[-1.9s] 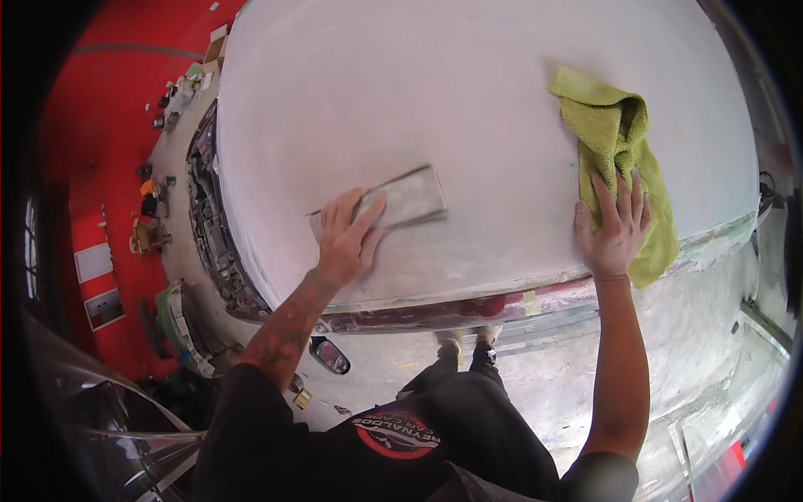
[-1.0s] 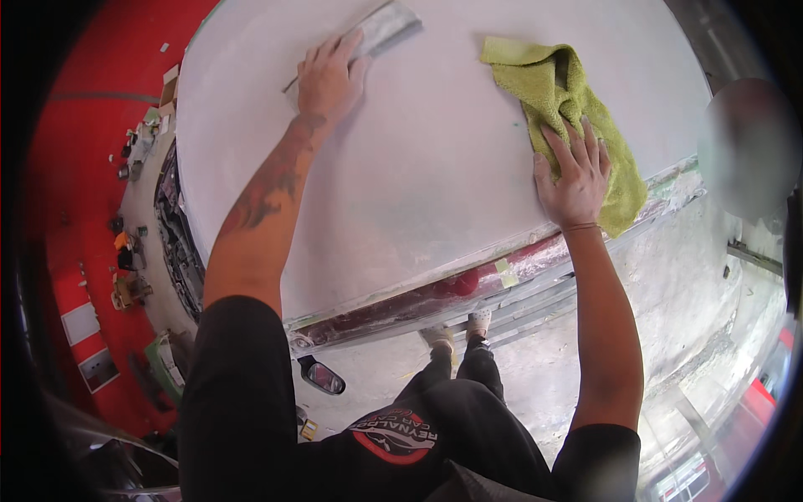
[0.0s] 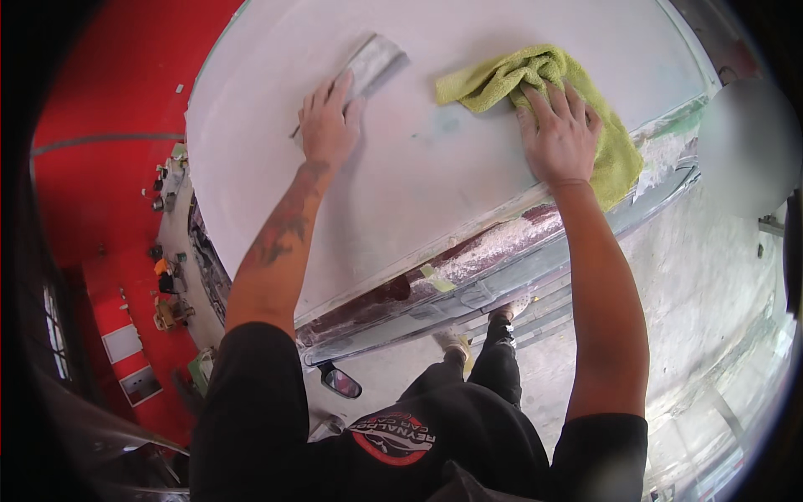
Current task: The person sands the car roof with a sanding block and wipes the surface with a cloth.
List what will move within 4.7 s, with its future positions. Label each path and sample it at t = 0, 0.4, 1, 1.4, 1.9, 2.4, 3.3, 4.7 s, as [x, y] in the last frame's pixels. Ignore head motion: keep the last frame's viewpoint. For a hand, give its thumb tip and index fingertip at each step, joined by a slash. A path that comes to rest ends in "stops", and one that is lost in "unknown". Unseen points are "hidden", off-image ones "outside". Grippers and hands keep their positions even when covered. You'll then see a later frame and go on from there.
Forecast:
gray rectangular sanding block: [354, 83] [322, 58] [311, 68] [294, 54] [288, 62] [280, 64] [252, 126] [307, 41]
left hand: [359, 100]/[351, 71] [331, 85]/[323, 58] [315, 87]/[304, 66] [301, 77]/[295, 56] [298, 75]/[287, 57] [296, 79]/[282, 64] [257, 143]/[246, 126] [318, 58]/[310, 36]
right hand: [524, 110]/[531, 87] [521, 112]/[526, 90] [533, 114]/[540, 91] [527, 111]/[535, 87] [528, 111]/[538, 89] [523, 111]/[533, 88] [536, 112]/[548, 87] [529, 119]/[535, 94]

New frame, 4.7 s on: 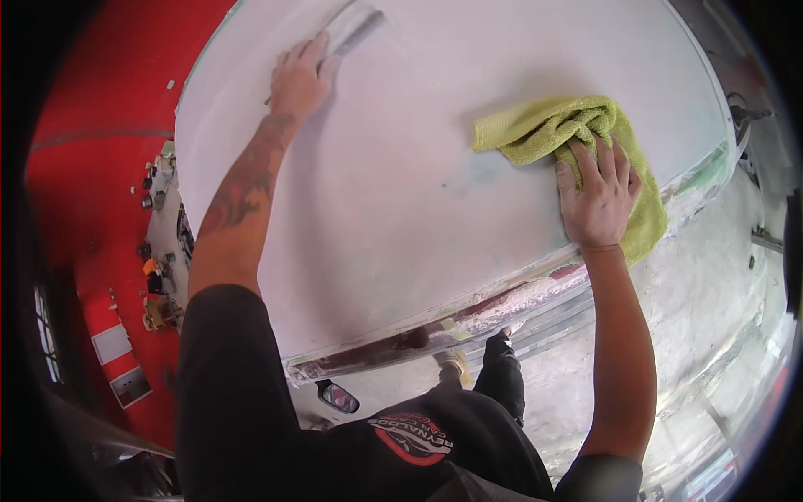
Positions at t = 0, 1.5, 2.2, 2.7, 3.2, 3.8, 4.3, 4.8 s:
gray rectangular sanding block: [330, 45] [237, 324] [371, 489] [390, 473] [408, 488] [381, 475] [373, 456] [369, 336]
yellow-green cloth: [585, 157] [594, 151] [629, 114] [316, 245] [258, 306] [256, 390] [391, 383] [738, 281]
left hand: [341, 67]/[334, 40] [243, 328]/[228, 320] [374, 489]/[374, 493] [392, 474]/[388, 472] [407, 489]/[406, 488] [382, 475]/[379, 473] [377, 457]/[369, 454] [372, 342]/[357, 322]
right hand: [571, 167]/[580, 142] [581, 152]/[586, 134] [598, 126]/[614, 92] [312, 269]/[299, 241] [270, 324]/[258, 315] [246, 373]/[233, 365] [420, 374]/[402, 345] [768, 284]/[781, 249]

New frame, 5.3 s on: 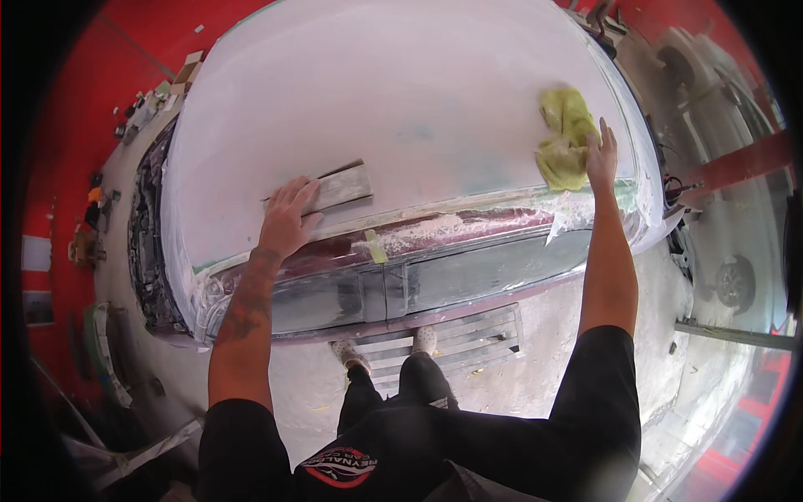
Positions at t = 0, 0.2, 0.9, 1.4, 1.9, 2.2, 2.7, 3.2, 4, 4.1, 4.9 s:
yellow-green cloth: [566, 138] [568, 134] [284, 106] [180, 231] [186, 156] [490, 68] [596, 113] [310, 49] [161, 201] [161, 181] [574, 96]
left hand: [313, 214]/[313, 181] [242, 233]/[225, 210] [243, 237]/[221, 224] [275, 248]/[259, 235] [232, 241]/[216, 227] [224, 245]/[211, 231] [219, 250]/[207, 236] [237, 247]/[219, 231] [245, 246]/[224, 229] [238, 248]/[219, 231] [222, 253]/[209, 241]
right hand: [597, 134]/[607, 119] [559, 136]/[571, 120] [273, 113]/[279, 88] [173, 221]/[171, 219] [197, 129]/[191, 127] [518, 59]/[513, 48] [561, 104]/[574, 98] [294, 62]/[303, 42] [162, 178]/[161, 177] [162, 158]/[159, 159] [563, 77]/[575, 74]

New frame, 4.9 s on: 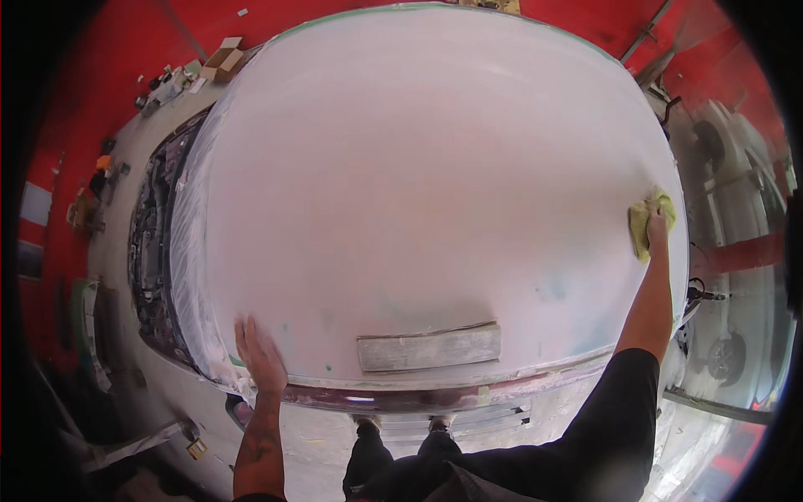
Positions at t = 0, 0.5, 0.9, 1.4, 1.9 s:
yellow-green cloth: [651, 221] [467, 55] [276, 88] [242, 165] [235, 277]
left hand: [265, 340]/[247, 320] [282, 347]/[261, 328] [302, 349]/[276, 326] [302, 333]/[274, 312] [300, 431]/[278, 414]
right hand: [649, 201]/[657, 196] [445, 64]/[455, 53] [269, 106]/[265, 92] [244, 187]/[234, 178] [250, 311]/[239, 297]

